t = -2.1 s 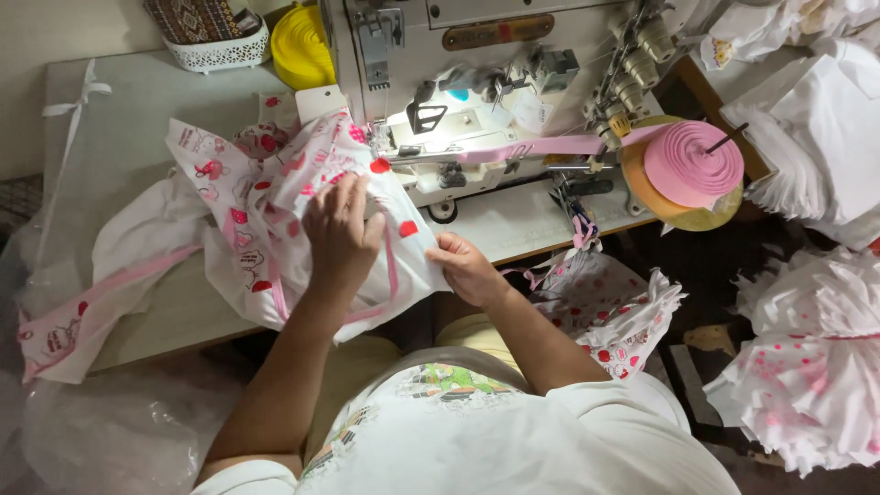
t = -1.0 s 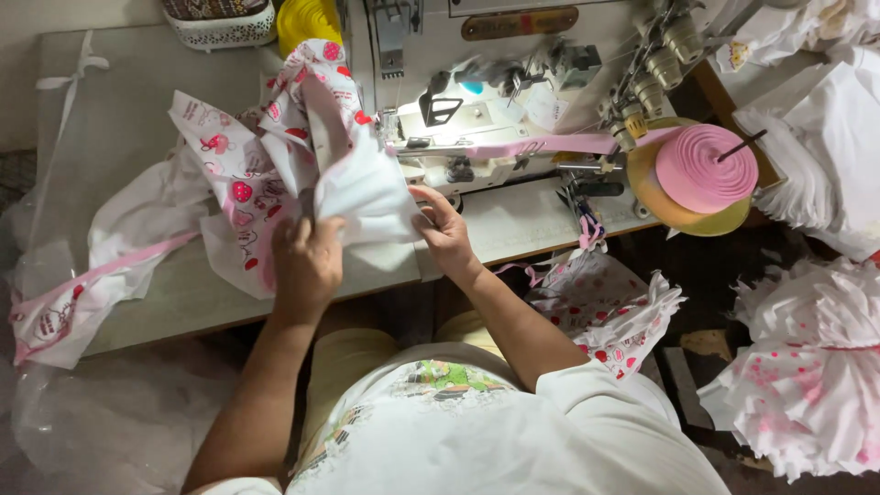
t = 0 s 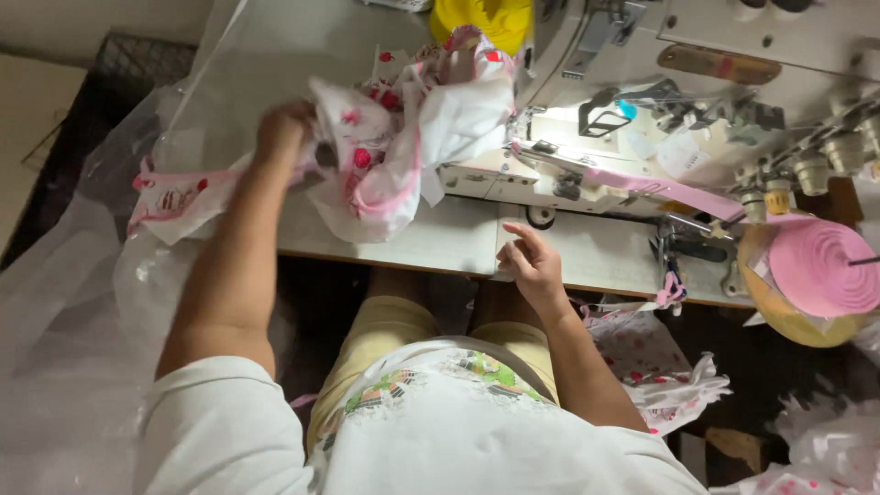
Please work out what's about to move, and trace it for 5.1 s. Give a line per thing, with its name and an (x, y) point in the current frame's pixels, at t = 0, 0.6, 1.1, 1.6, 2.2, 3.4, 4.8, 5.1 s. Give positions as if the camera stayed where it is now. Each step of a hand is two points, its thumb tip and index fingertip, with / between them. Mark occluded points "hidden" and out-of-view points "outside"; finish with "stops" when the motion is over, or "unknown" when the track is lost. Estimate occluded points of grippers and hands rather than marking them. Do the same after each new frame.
pink-trimmed printed garment piece: (413, 131) (413, 131) (413, 131) (399, 126) (425, 104) stops
pink-trimmed printed garment piece: (206, 190) (188, 154) (242, 210) (197, 184) (161, 138) stops
pink-trimmed printed garment piece: hidden outside (118, 302) (78, 322) stops
stack of apple-print fabric pieces: hidden hidden hidden hidden hidden hidden (505, 295) (232, 203)
left hand: (308, 129)/(305, 121) (76, 267)/(25, 233) (83, 318)/(49, 310) (195, 237)/(190, 206) (314, 188)/(314, 145) (534, 266)/(549, 256) (380, 298)/(383, 293) (197, 254)/(165, 225)
right hand: (511, 248)/(505, 227) (324, 185)/(320, 146) (345, 201)/(346, 185) (228, 100)/(221, 112) (518, 319)/(500, 307) (692, 379)/(691, 388) (599, 310)/(593, 286) (353, 115)/(358, 100)

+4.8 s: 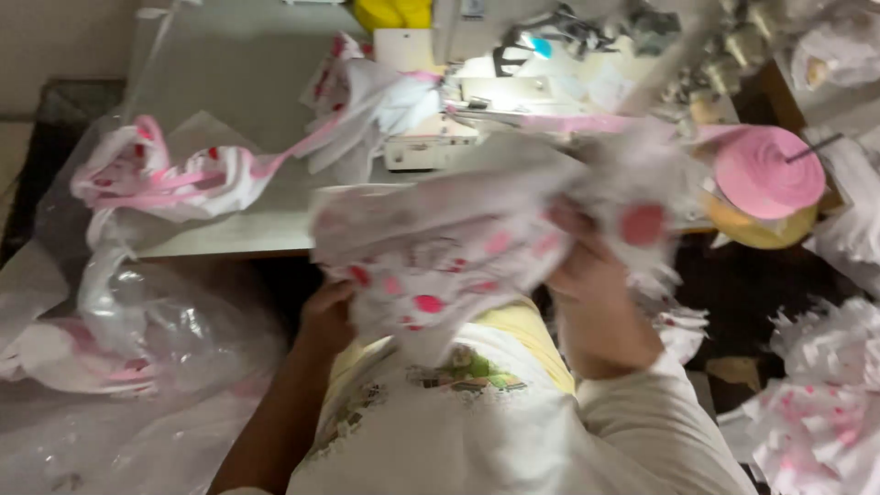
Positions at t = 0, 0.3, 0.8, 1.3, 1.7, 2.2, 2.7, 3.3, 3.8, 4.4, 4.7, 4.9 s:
stack of apple-print fabric pieces: (467, 247) (201, 201) (185, 203) (225, 228) (238, 218) (249, 205) stops
white and apple-print garment piece: hidden hidden hidden hidden hidden (280, 141) (286, 137) (254, 218) (419, 209) (430, 213) (442, 208) (440, 196)
left hand: (359, 283)/(360, 276) (173, 271)/(138, 249) (219, 241)/(182, 208) (309, 247)/(299, 221) (290, 198)/(277, 181) (243, 137)/(244, 142) (273, 175)/(259, 134) (137, 215)/(131, 183) (426, 98)/(425, 91) (440, 152)/(440, 125) (453, 152)/(445, 113) (448, 141)/(437, 104)
right hand: (571, 257)/(562, 236) (300, 110)/(304, 97) (305, 139)/(292, 129) (342, 165)/(336, 151) (357, 177)/(354, 157) (294, 162)/(313, 111) (298, 163)/(321, 112) (365, 159)/(356, 105) (437, 215)/(432, 210) (459, 220)/(461, 225) (467, 214)/(468, 219) (468, 202)/(469, 208)

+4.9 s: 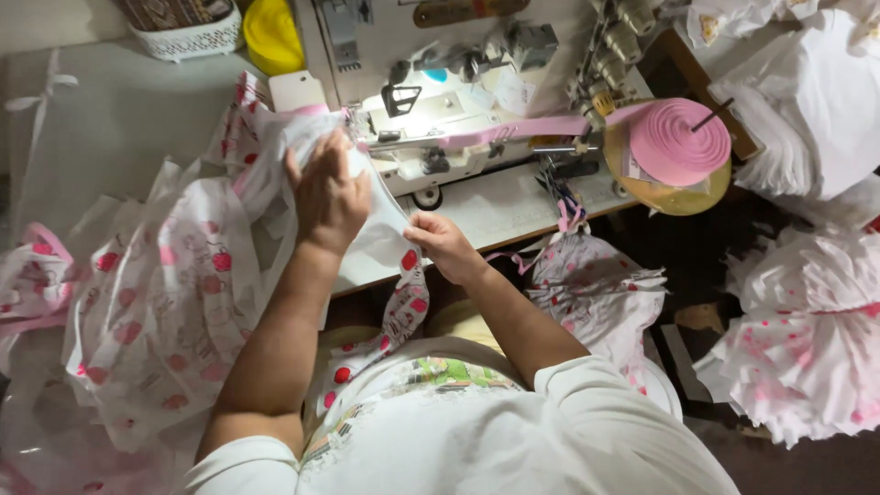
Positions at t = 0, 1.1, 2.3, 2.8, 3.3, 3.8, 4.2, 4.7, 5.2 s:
white and apple-print garment piece: (371, 234) (346, 182) (377, 220) (346, 201) (339, 200) (306, 167) (301, 125) (295, 159) (422, 251)
left hand: (366, 178)/(345, 146) (376, 299)/(370, 283) (359, 292)/(380, 292) (324, 273)/(336, 262) (298, 136)/(297, 141) (355, 180)/(338, 147) (307, 124)/(318, 96) (280, 200)/(287, 193) (364, 311)/(364, 299)
right hand: (402, 233)/(404, 238) (370, 194)/(375, 195) (472, 178)/(466, 174) (391, 229)/(388, 240) (390, 217)/(390, 229) (388, 214)/(384, 182) (371, 182)/(364, 167) (386, 204)/(371, 186) (464, 213)/(474, 219)

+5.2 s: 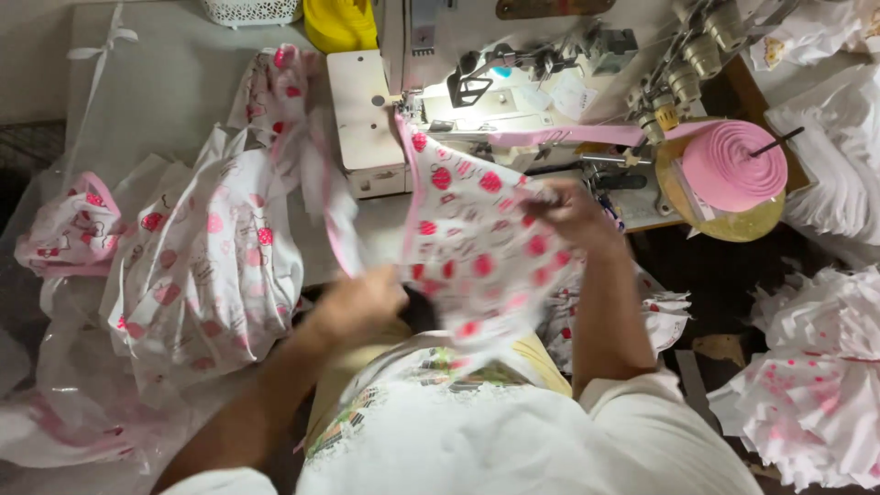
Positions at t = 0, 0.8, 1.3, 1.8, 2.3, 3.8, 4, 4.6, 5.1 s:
white and apple-print garment piece: (461, 241) (316, 197) (357, 193) (383, 198) (388, 184) (362, 150) (350, 131) (330, 102) (319, 90)
left hand: (393, 292)/(394, 281) (347, 211)/(343, 214) (405, 181)/(414, 154) (429, 165)/(417, 138) (410, 213)/(406, 167) (345, 153)/(354, 156) (324, 104)/(332, 96) (258, 254)/(240, 214) (178, 213)/(187, 210)
right hand: (511, 208)/(520, 215) (381, 256)/(379, 238) (421, 203)/(414, 168) (450, 209)/(447, 212) (457, 215)/(456, 220) (430, 171)/(424, 153) (423, 160)/(415, 148) (324, 161)/(319, 122) (298, 165)/(289, 150)

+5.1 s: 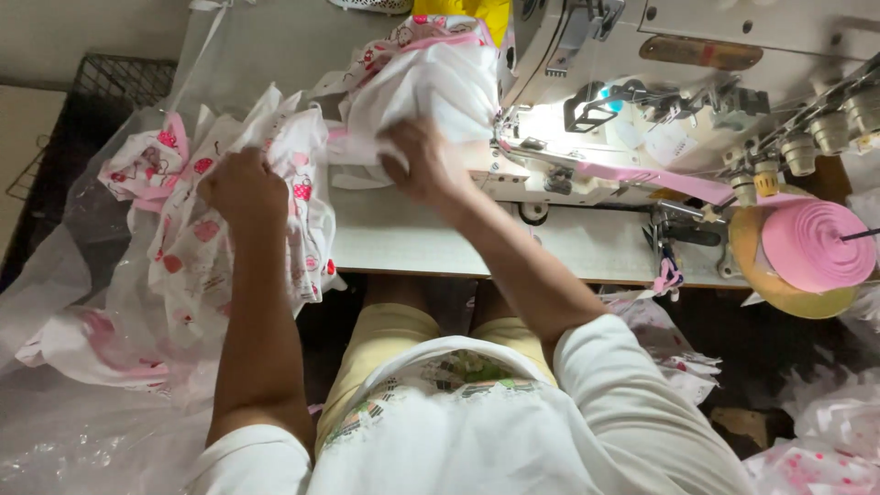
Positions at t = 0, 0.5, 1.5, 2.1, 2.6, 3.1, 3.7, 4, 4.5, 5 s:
white and apple-print garment piece: (289, 158) (329, 222) (354, 231) (347, 243) (433, 201) (460, 209) (464, 173) (469, 171) (468, 195) (461, 190)
left hand: (255, 173)/(263, 172) (366, 253)/(376, 233) (292, 148)/(299, 150) (363, 204)/(366, 202) (469, 167)/(486, 151) (496, 168)/(496, 138) (418, 148)/(406, 138) (458, 171)/(456, 166) (429, 269)/(440, 272) (430, 272)/(447, 246)
right hand: (383, 153)/(379, 138) (386, 197)/(384, 187) (431, 290)/(418, 283) (416, 308)/(433, 308) (477, 243)/(476, 239) (512, 248)/(506, 256) (498, 239)/(492, 243) (492, 205)/(487, 207) (550, 269)/(548, 262) (492, 214)/(491, 225)

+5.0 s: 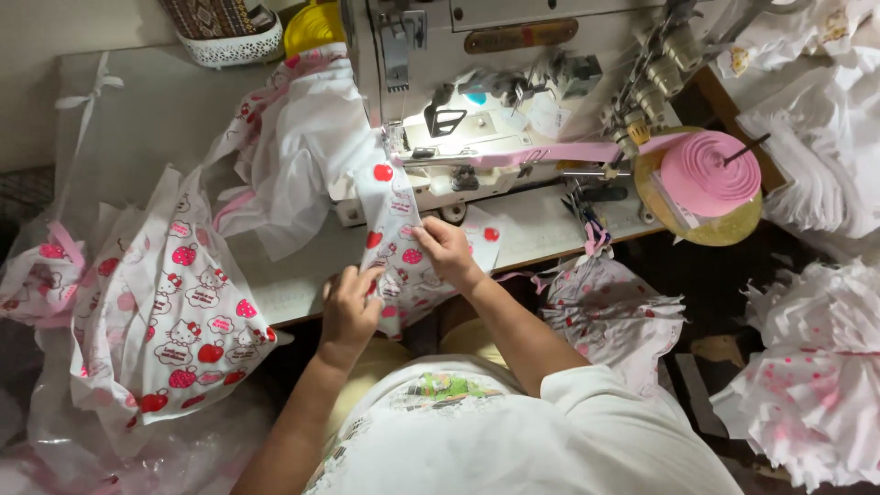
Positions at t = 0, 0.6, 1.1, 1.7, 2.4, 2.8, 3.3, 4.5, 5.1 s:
white and apple-print garment piece: (378, 213) (359, 198) (332, 155) (320, 112) (405, 259) (291, 258) (306, 222) (365, 218) (358, 209)
left hand: (373, 300)/(381, 270) (351, 163)/(345, 157) (377, 189)/(369, 160) (320, 118)/(332, 94) (367, 288)/(364, 277) (349, 297)/(360, 275) (347, 224)/(335, 213) (388, 185)/(384, 162) (364, 189)/(360, 159)
right hand: (413, 228)/(416, 239) (415, 223)/(412, 237) (410, 216)/(410, 187) (399, 203)/(390, 174) (461, 241)/(462, 244) (331, 242)/(300, 221) (360, 272)/(359, 273) (445, 225)/(443, 229) (423, 249)/(422, 254)

